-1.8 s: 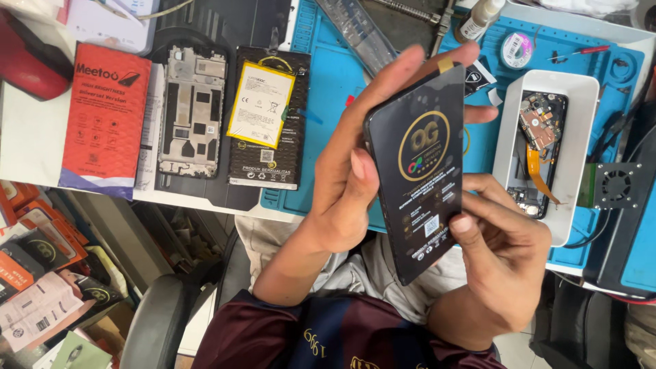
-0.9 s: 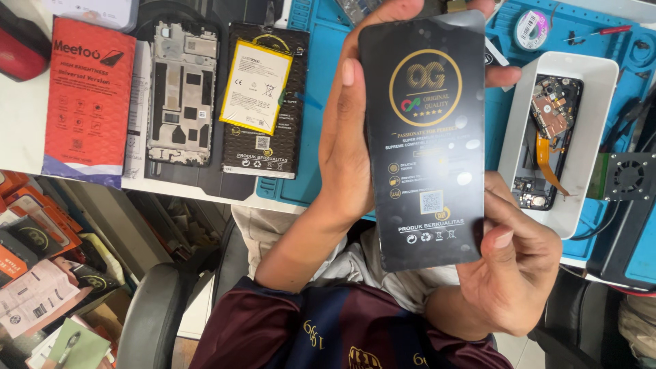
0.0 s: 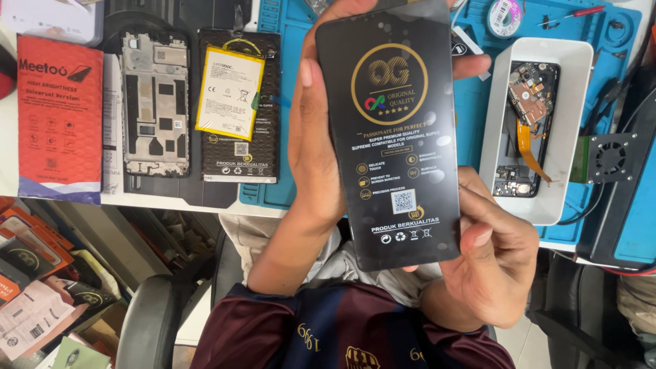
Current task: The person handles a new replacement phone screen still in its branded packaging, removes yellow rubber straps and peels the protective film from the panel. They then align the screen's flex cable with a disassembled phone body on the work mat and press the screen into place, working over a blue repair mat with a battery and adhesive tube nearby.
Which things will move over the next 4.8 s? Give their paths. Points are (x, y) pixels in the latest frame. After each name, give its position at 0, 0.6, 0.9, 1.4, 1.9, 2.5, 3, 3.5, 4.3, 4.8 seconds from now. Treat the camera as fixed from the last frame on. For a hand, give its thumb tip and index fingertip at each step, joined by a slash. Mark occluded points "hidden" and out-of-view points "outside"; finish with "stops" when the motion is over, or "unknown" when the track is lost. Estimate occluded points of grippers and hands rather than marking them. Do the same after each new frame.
replacement phone screen assembly: (393, 135) (389, 134) (380, 135) (375, 134) (363, 133) (365, 127) (379, 122) (378, 124) (410, 131) (373, 144)
left hand: (292, 55)/outside (286, 74)/(366, 37) (262, 89)/(341, 32) (259, 91)/(333, 17) (239, 110)/(309, 42) (249, 111)/(312, 39) (276, 125)/(323, 38) (282, 127)/(325, 45) (360, 79)/(371, 10) (383, 142)/(382, 83)
right hand: (485, 234)/(442, 187) (470, 228)/(435, 193) (447, 247)/(442, 184) (423, 240)/(434, 175) (399, 236)/(435, 154) (405, 229)/(436, 144) (386, 227)/(438, 144) (361, 237)/(452, 129) (483, 167)/(402, 152) (427, 205)/(389, 185)

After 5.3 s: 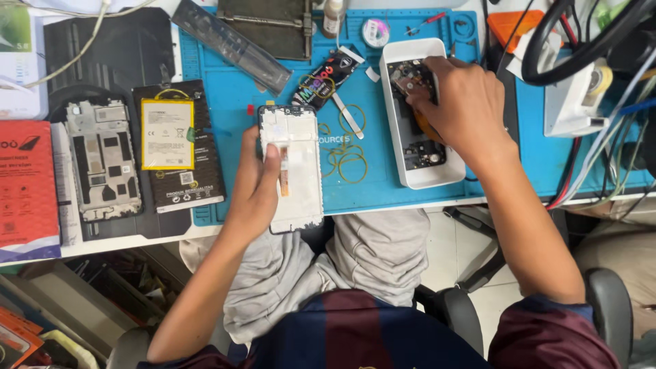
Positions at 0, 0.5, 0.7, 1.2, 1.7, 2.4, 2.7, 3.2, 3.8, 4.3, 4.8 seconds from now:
replacement phone screen assembly: (291, 168) (325, 170) (338, 178) (357, 197) (356, 200) (352, 210) (352, 213) (357, 216) (355, 214) (355, 210) (362, 207)
copper-shielded phone motherboard: (414, 85) (416, 89) (434, 82) (348, 152) (347, 152) (349, 163) (354, 171) (359, 184) (355, 183) (351, 172) (356, 164)
left hand: (272, 146)/(277, 126) (285, 141)/(341, 133) (301, 151)/(349, 139) (328, 175)/(346, 153) (340, 182)/(355, 156) (330, 180)/(356, 167) (328, 184)/(355, 174) (331, 200)/(356, 183) (333, 196)/(354, 180) (330, 187)/(356, 176) (357, 214)/(330, 146)
right hand: (413, 92)/(429, 65) (420, 107)/(431, 64) (447, 105)/(460, 48) (376, 176)/(390, 115) (373, 178)/(390, 120) (368, 191)/(396, 126) (386, 192)/(425, 116) (393, 189)/(396, 159) (389, 186)/(392, 160) (386, 181)/(392, 145) (392, 172)/(399, 143)

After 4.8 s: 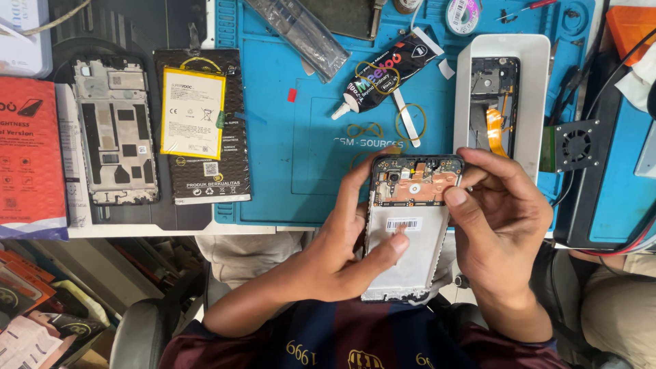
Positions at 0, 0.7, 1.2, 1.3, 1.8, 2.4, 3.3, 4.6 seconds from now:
copper-shielded phone motherboard: (415, 183) (409, 178) (412, 181) (413, 180) (415, 182) (417, 184) (419, 194) (424, 212)
left hand: (403, 239)/(383, 152) (392, 220)/(380, 148) (398, 225)/(385, 148) (397, 227)/(383, 152) (399, 221)/(386, 161) (397, 215)/(387, 163) (396, 219)/(387, 172) (405, 236)/(394, 193)
right hand: (449, 192)/(465, 158) (436, 193)/(469, 144) (404, 202)/(428, 181) (405, 201)/(429, 178) (407, 202)/(433, 182) (410, 202)/(445, 178) (407, 209)/(460, 147) (414, 230)/(446, 178)

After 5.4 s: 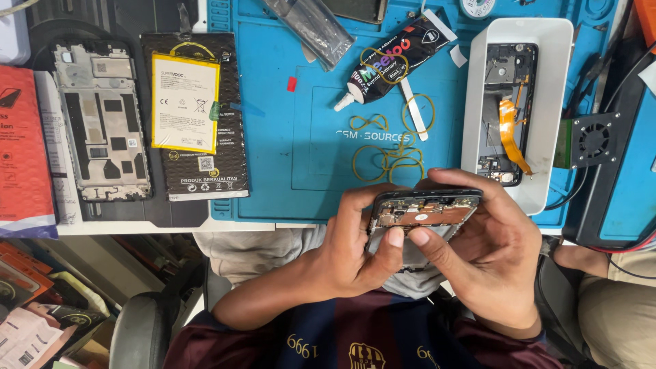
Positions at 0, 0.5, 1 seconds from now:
right hand: (417, 233)/(440, 171) (417, 235)/(445, 179) (417, 236)/(442, 186)

